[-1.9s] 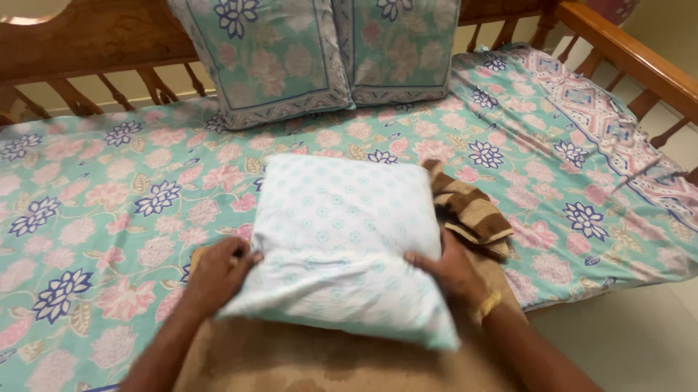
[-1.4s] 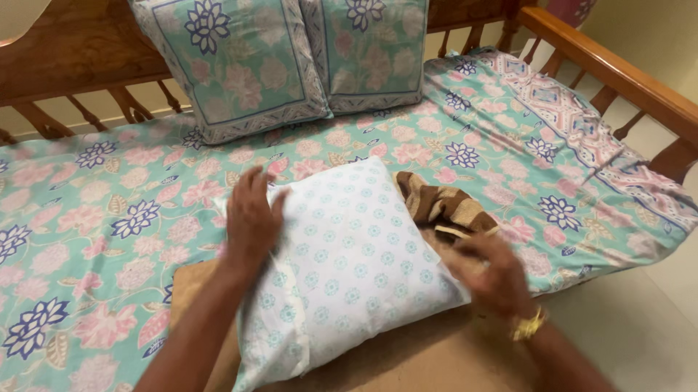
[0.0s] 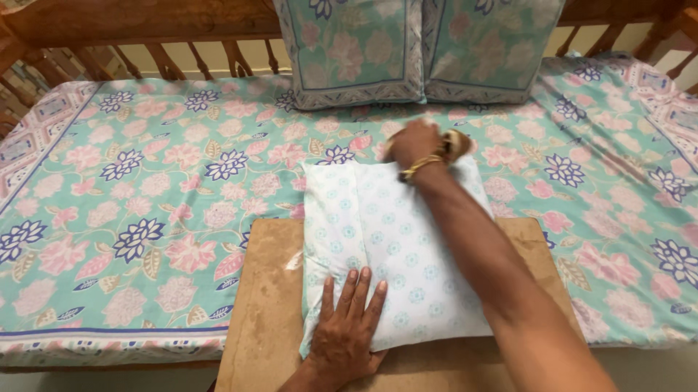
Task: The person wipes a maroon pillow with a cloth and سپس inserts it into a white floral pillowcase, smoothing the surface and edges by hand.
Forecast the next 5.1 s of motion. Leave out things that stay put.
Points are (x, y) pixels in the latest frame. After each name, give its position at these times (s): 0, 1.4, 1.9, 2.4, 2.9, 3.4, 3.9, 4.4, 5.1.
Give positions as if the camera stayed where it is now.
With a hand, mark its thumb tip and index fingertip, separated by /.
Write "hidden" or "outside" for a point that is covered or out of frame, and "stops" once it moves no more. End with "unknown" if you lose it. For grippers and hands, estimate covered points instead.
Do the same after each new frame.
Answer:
floral cushion with white patterned back: (395, 256) (390, 241) (406, 246) (397, 239) (408, 243) (406, 240) (409, 241) (400, 244) (400, 148)
brown striped cloth: (442, 145) (526, 255) (415, 262) (527, 261) (411, 218) (442, 274) (405, 220) (536, 312) (529, 176)
left hand: (388, 344)/(380, 281) (299, 204)/(317, 176) (373, 274)/(314, 218) (369, 273)/(308, 216) (364, 275)/(320, 212) (361, 274)/(313, 209) (361, 277)/(311, 211) (355, 270)/(310, 213) (323, 151)/(305, 124)
right hand: (388, 160)/(403, 145) (494, 242)/(491, 237) (367, 295)/(366, 253) (525, 232)/(526, 219) (365, 210)/(359, 184) (409, 289)/(396, 283) (360, 231)/(341, 207) (536, 298)/(529, 310) (506, 152)/(523, 111)

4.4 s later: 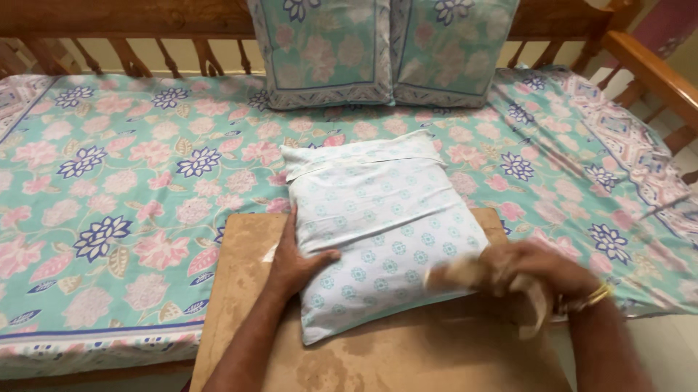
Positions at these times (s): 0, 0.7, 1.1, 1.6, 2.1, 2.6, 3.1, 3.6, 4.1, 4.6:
floral cushion with white patterned back: (380, 231) (377, 139) (387, 239) (388, 237) (384, 238) (384, 236) (392, 237) (386, 233) (395, 236) (396, 239)
brown striped cloth: (502, 283) (498, 160) (493, 226) (430, 213) (377, 224) (430, 189) (357, 170) (338, 189) (498, 240) (446, 212)
left hand: (337, 256)/(292, 204) (306, 140)/(288, 116) (296, 249)/(303, 239) (364, 286)/(303, 221) (359, 292)/(295, 229) (361, 290)/(296, 229) (360, 288)/(296, 229) (357, 283)/(299, 226) (354, 284)/(300, 223) (355, 285)/(300, 230)
right hand: (502, 271)/(496, 283) (472, 141)/(485, 105) (477, 246)/(473, 206) (435, 237)/(410, 209) (404, 243)/(393, 215) (433, 219)/(444, 203) (306, 191)/(310, 162) (319, 225)/(300, 227) (499, 246)/(494, 241) (411, 251)/(392, 227)

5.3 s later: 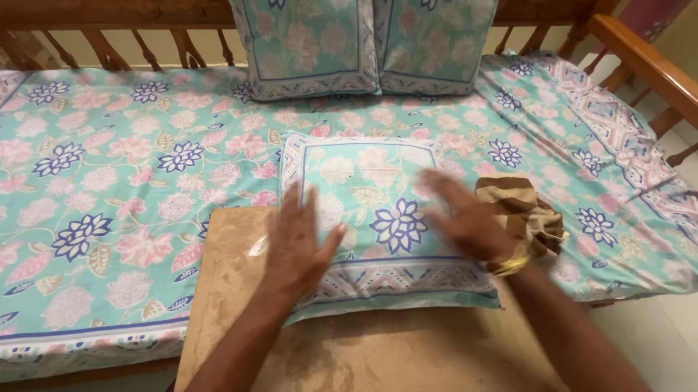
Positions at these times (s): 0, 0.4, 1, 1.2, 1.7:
floral cushion with white patterned back: (378, 223) (378, 223) (378, 223) (378, 223) (375, 207)
left hand: (341, 232)/(307, 191) (352, 222)/(302, 190) (365, 223)/(329, 183) (304, 200)/(272, 184) (318, 228)/(264, 201)
right hand: (428, 217)/(425, 188) (410, 218)/(434, 186) (387, 244)/(398, 200) (466, 205)/(467, 211) (425, 194)/(427, 161)

